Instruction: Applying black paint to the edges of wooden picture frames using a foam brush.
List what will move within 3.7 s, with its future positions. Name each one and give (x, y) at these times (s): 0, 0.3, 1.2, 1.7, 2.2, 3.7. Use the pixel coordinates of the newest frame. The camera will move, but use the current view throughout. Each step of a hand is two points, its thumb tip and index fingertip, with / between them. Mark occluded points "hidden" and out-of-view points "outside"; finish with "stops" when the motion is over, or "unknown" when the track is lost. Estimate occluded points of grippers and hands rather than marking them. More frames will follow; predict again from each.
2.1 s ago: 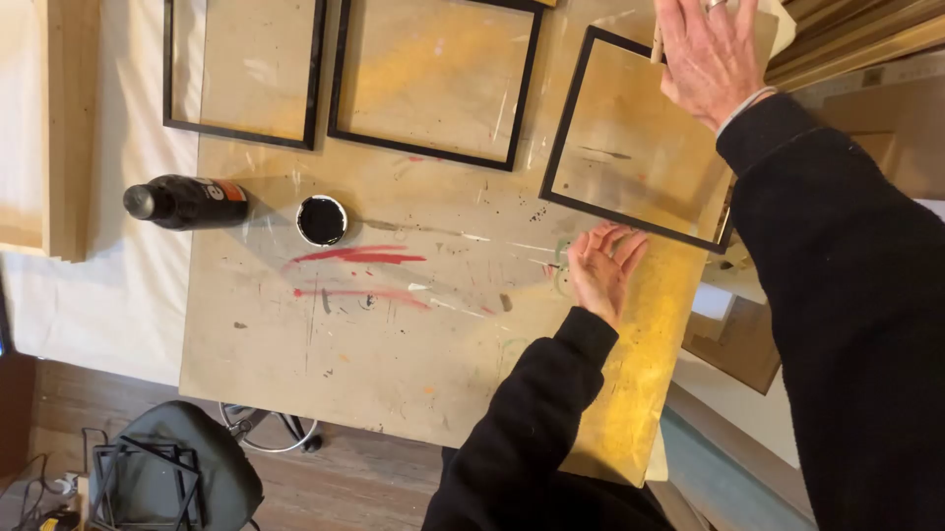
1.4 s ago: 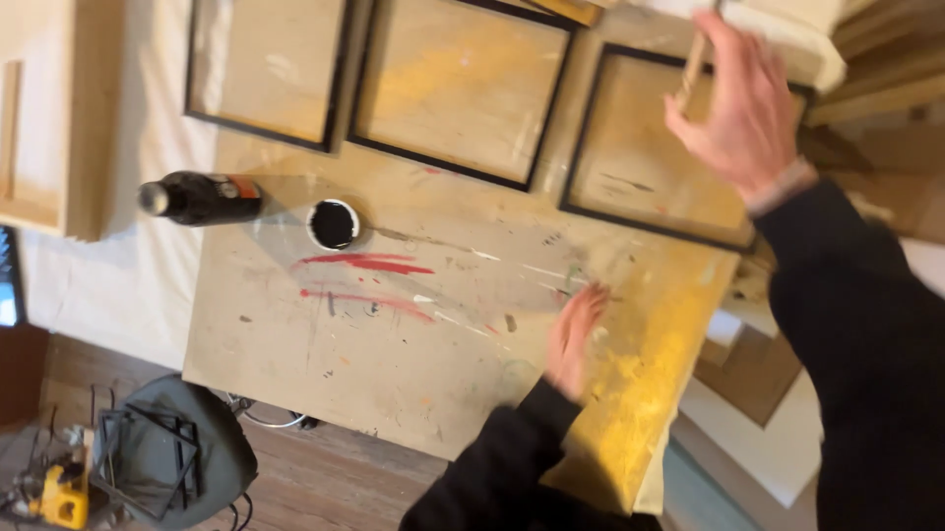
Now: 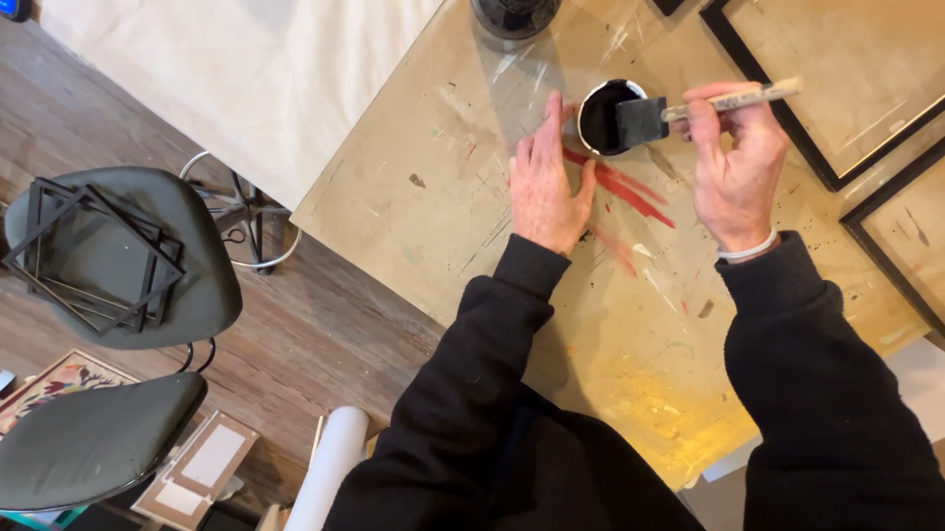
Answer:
black foam brush with wooden handle: (703, 108) (705, 121) (821, 204) outside outside outside
left hand: (589, 166)/(548, 92) (590, 160)/(564, 93) (621, 180)/(629, 146) (733, 259)/(752, 224) (761, 269)/(791, 238) (762, 267)/(790, 237)
right hand: (691, 102)/(691, 101) (699, 117)/(696, 120) (824, 200)/(817, 195) outside outside outside

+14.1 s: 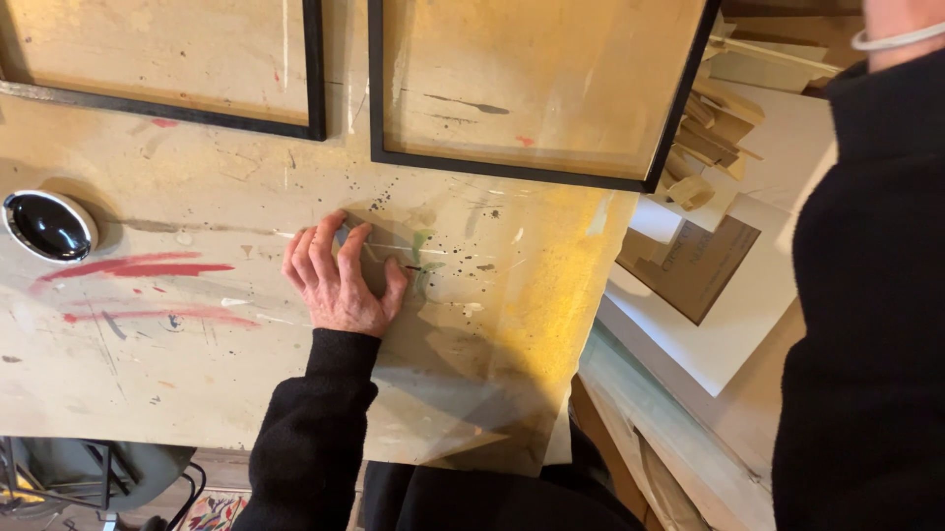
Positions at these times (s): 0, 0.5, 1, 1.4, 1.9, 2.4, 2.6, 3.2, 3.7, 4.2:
black foam brush with wooden handle: hidden hidden (180, 190) (52, 256) (104, 263) (163, 238) (183, 237) (240, 247) outside outside
left hand: (392, 260)/(364, 227) (392, 258)/(363, 225) (434, 256)/(400, 216) (474, 260)/(469, 221) (502, 269)/(499, 227) (526, 271)/(507, 207) (521, 268)/(503, 208) (495, 266)/(490, 227) (450, 280)/(445, 232) (451, 272)/(448, 224)

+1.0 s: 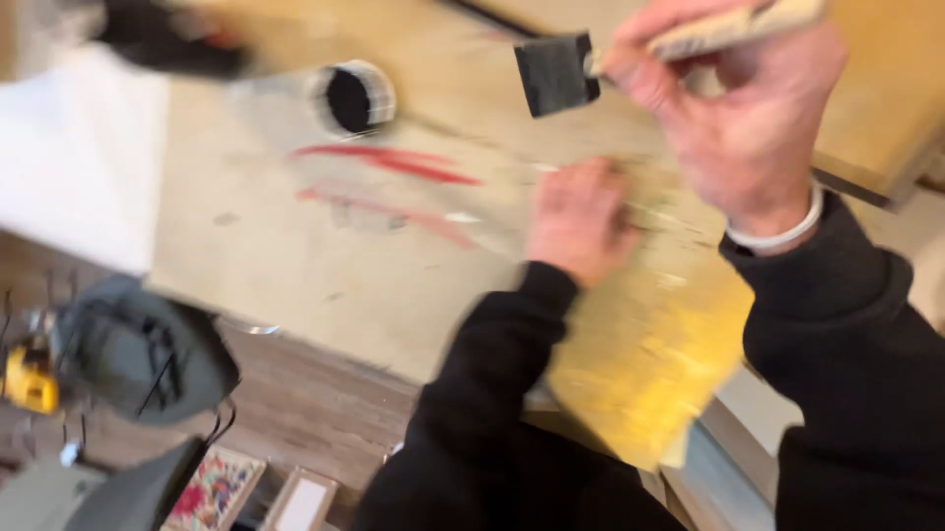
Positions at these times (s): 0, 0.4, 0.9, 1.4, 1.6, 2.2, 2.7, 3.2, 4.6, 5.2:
black foam brush with wooden handle: (657, 50) (394, 86) (408, 114) (451, 113) (464, 120) (518, 145) outside outside outside outside
left hand: (631, 225)/(624, 176) (646, 245)/(657, 208) (656, 265)/(668, 225) (663, 276)/(667, 212) (665, 271)/(671, 209) (652, 259)/(665, 221) (633, 253)/(652, 206) (633, 246)/(653, 201) (634, 242)/(655, 194) (633, 240)/(655, 193)
right hand: (646, 62)/(654, 55) (382, 95)/(383, 91) (393, 111)/(399, 108) (434, 115)/(446, 116) (447, 119)/(459, 119) (504, 146)/(514, 145) outside outside outside outside

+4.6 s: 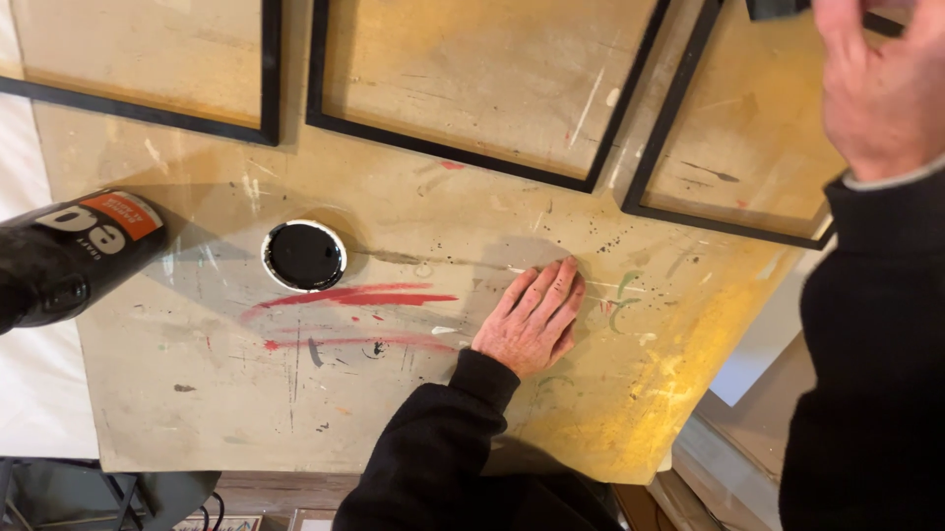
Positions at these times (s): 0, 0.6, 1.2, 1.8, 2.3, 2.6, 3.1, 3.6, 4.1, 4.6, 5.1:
black foam brush with wooden handle: (794, 6) (780, 5) (775, 49) (725, 163) (707, 204) (809, 160) (694, 166) (706, 151) (699, 178) (705, 152) (871, 122)
right hand: (848, 25)/(834, 23) (833, 27)/(836, 18) (777, 78)/(783, 65) (715, 166)/(728, 155) (693, 224)/(705, 202) (782, 190)/(789, 171) (676, 178)/(703, 166) (705, 169)/(723, 160) (685, 179)/(716, 167) (694, 154)/(727, 143) (925, 139)/(889, 157)

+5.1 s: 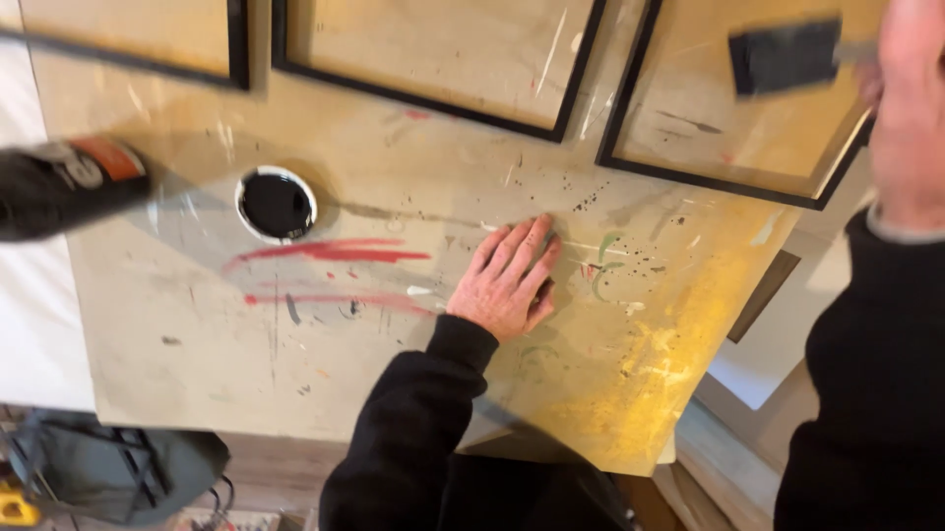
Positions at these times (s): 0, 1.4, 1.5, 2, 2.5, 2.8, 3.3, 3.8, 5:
black foam brush with wooden handle: (849, 52) (624, 241) (630, 240) (653, 246) (666, 245) (636, 234) (639, 219) (659, 211) (704, 240)
left hand: (547, 284)/(553, 237) (521, 295)/(528, 250) stops
right hand: (908, 63)/(873, 90) (621, 228)/(633, 237) (628, 228)/(641, 234) (653, 235)/(661, 237) (667, 232)/(673, 235) (631, 222)/(638, 227) (636, 208)/(643, 212) (651, 196)/(663, 204) (705, 231)/(690, 232)

